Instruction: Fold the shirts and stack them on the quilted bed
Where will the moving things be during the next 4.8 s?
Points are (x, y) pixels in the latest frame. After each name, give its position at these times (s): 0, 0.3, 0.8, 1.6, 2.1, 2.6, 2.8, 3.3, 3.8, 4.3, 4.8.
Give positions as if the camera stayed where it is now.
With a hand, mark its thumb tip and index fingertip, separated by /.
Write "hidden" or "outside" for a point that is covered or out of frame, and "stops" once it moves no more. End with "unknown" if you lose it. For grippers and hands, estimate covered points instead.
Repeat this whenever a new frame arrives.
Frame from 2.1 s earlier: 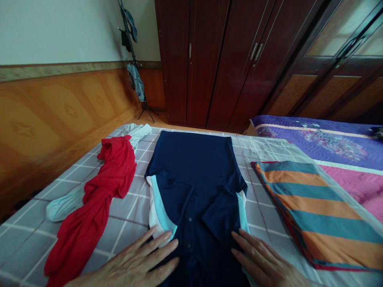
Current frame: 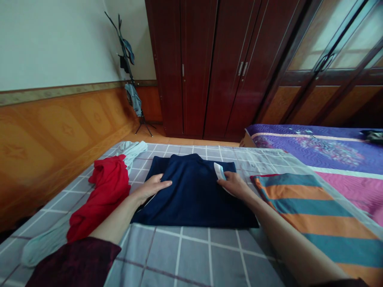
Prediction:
navy shirt with white and light blue trim: (193, 194) (192, 192) (192, 198) (191, 198) (191, 199) (193, 199) (193, 200) (194, 201) (195, 201) (191, 198) (191, 198)
left hand: (173, 180)/(175, 178) (169, 188)/(173, 179) (162, 193)/(163, 177) (170, 178)/(167, 176) (168, 177)/(167, 174) (164, 175)/(162, 172) (162, 172)/(161, 172) (165, 171)/(161, 172) (166, 175)/(163, 170) (182, 191)/(186, 175) (171, 183)/(173, 168)
right hand: (220, 179)/(221, 180) (227, 186)/(231, 194) (234, 202)/(237, 207) (221, 183)/(226, 185) (227, 178)/(227, 184) (225, 181)/(227, 186) (227, 182)/(228, 187) (223, 181)/(227, 187) (225, 180)/(228, 185) (201, 190)/(199, 173) (194, 186)/(200, 171)

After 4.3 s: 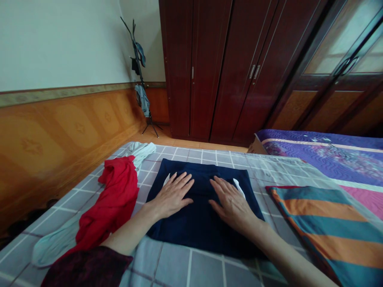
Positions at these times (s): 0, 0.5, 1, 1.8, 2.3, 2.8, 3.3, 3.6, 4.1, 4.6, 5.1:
left hand: (192, 200)/(196, 182) (181, 189)/(183, 173) (188, 196)/(190, 179) (214, 194)/(212, 174) (190, 185)/(188, 169) (175, 205)/(176, 187) (173, 206)/(174, 187) (186, 242)/(195, 224) (190, 248)/(189, 245) (191, 240)/(192, 238) (191, 236)/(190, 238)
right hand: (213, 199)/(211, 181) (204, 195)/(211, 178) (205, 197)/(210, 179) (208, 193)/(206, 177) (203, 192)/(206, 177) (203, 193)/(206, 177) (193, 238)/(192, 206) (205, 250)/(196, 225) (203, 247)/(195, 238) (206, 238)/(198, 229) (244, 237)/(231, 218)

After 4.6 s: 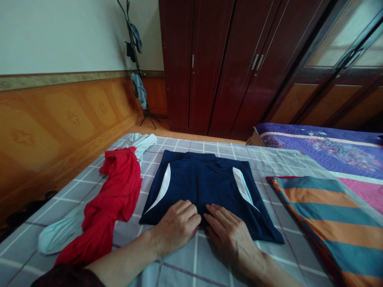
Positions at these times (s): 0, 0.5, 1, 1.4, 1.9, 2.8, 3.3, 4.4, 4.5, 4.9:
left hand: (197, 226)/(197, 224) (197, 223)/(196, 225) (195, 217)/(197, 220) (196, 220)/(196, 221) (194, 226)/(196, 222) (180, 210)/(184, 187) (176, 201)/(173, 177) (174, 198)/(173, 175) (173, 196)/(173, 175) (172, 192)/(169, 173)
right hand: (212, 224)/(203, 216) (247, 222)/(235, 206) (255, 227)/(236, 208) (282, 239)/(271, 222) (217, 212)/(209, 193) (203, 217)/(198, 195) (208, 213)/(207, 190) (208, 213)/(208, 190) (209, 213)/(208, 190) (220, 200)/(225, 182)

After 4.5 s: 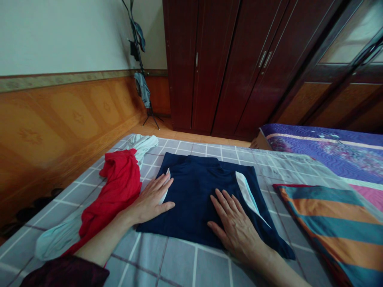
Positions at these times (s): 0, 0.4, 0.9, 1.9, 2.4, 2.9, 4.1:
navy shirt with white and light blue trim: (207, 201) (207, 201) (207, 201) (207, 201) (205, 199) (199, 197) (178, 188)
left hand: (173, 203)/(173, 180) (171, 198)/(169, 178) (170, 193)/(170, 176) (168, 188)/(163, 174) (166, 186)/(163, 173) (157, 176)/(158, 169) (157, 183)/(159, 171)
right hand: (210, 223)/(210, 198) (222, 210)/(228, 189) (222, 206)/(228, 186) (236, 206)/(246, 190) (262, 214)/(267, 216) (256, 206)/(251, 210) (167, 245)/(158, 222)

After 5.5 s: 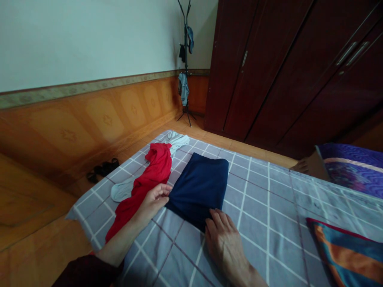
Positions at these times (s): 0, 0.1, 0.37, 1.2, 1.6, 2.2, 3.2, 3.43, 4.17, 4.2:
left hand: (169, 198)/(171, 190) (168, 198)/(170, 190) (168, 195)/(168, 191) (173, 195)/(170, 197) (171, 194)/(169, 192) (172, 197)/(173, 192) (167, 198)/(170, 192) (166, 195)/(166, 192) (165, 209)/(175, 204) (166, 209)/(175, 206)
right hand: (212, 226)/(205, 223) (214, 228)/(208, 225) (213, 229)/(208, 227) (214, 228)/(208, 226) (214, 228)/(208, 225) (214, 228)/(208, 226) (214, 228)/(209, 229) (214, 228)/(210, 230) (222, 228)/(215, 234) (224, 228)/(217, 235)

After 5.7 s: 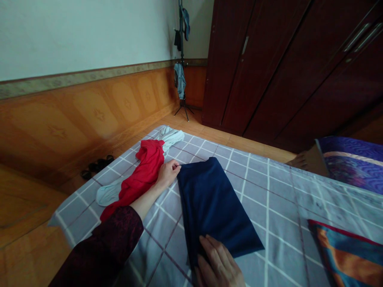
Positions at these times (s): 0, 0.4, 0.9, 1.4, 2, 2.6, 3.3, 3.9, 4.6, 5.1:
left hand: (180, 167)/(180, 168) (179, 167)/(181, 168) (177, 167)/(176, 170) (177, 167)/(179, 166) (221, 195)/(223, 181) (223, 176)/(223, 163) (220, 173)/(220, 162) (245, 209)/(253, 200) (227, 180)/(225, 166) (236, 194)/(242, 181)
right hand: (206, 261)/(198, 261) (204, 259)/(198, 258) (201, 259)/(194, 254) (191, 275)/(185, 268) (192, 278)/(189, 243) (191, 248)/(187, 236) (213, 233)/(229, 209) (214, 235)/(229, 213) (214, 235)/(230, 212) (214, 235)/(233, 211)

